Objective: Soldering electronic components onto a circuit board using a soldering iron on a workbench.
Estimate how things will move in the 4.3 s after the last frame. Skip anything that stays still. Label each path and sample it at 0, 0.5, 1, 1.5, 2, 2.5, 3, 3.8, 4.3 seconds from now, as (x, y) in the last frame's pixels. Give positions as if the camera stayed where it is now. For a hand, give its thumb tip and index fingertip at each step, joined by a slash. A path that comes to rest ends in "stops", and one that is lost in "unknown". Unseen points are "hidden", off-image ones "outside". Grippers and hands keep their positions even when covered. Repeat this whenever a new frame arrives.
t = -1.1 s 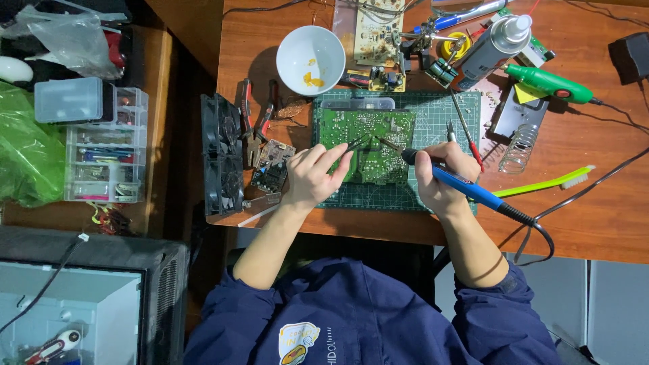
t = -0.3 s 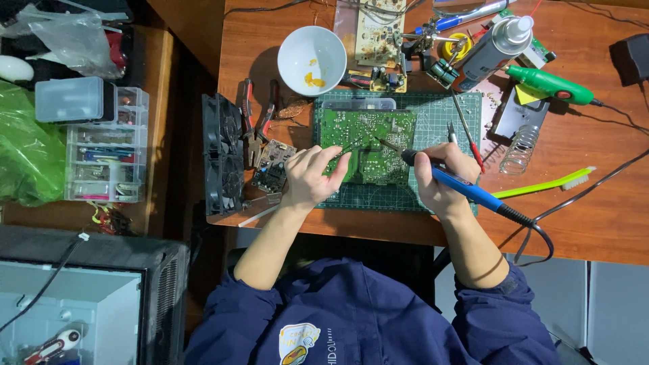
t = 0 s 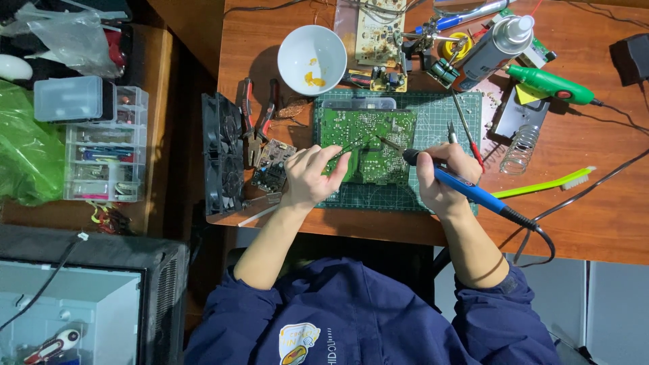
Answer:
left hand: (348, 153)/(341, 151) (351, 155)/(341, 151) (347, 160)/(332, 158) (339, 168)/(325, 167) (339, 166)/(327, 167) stops

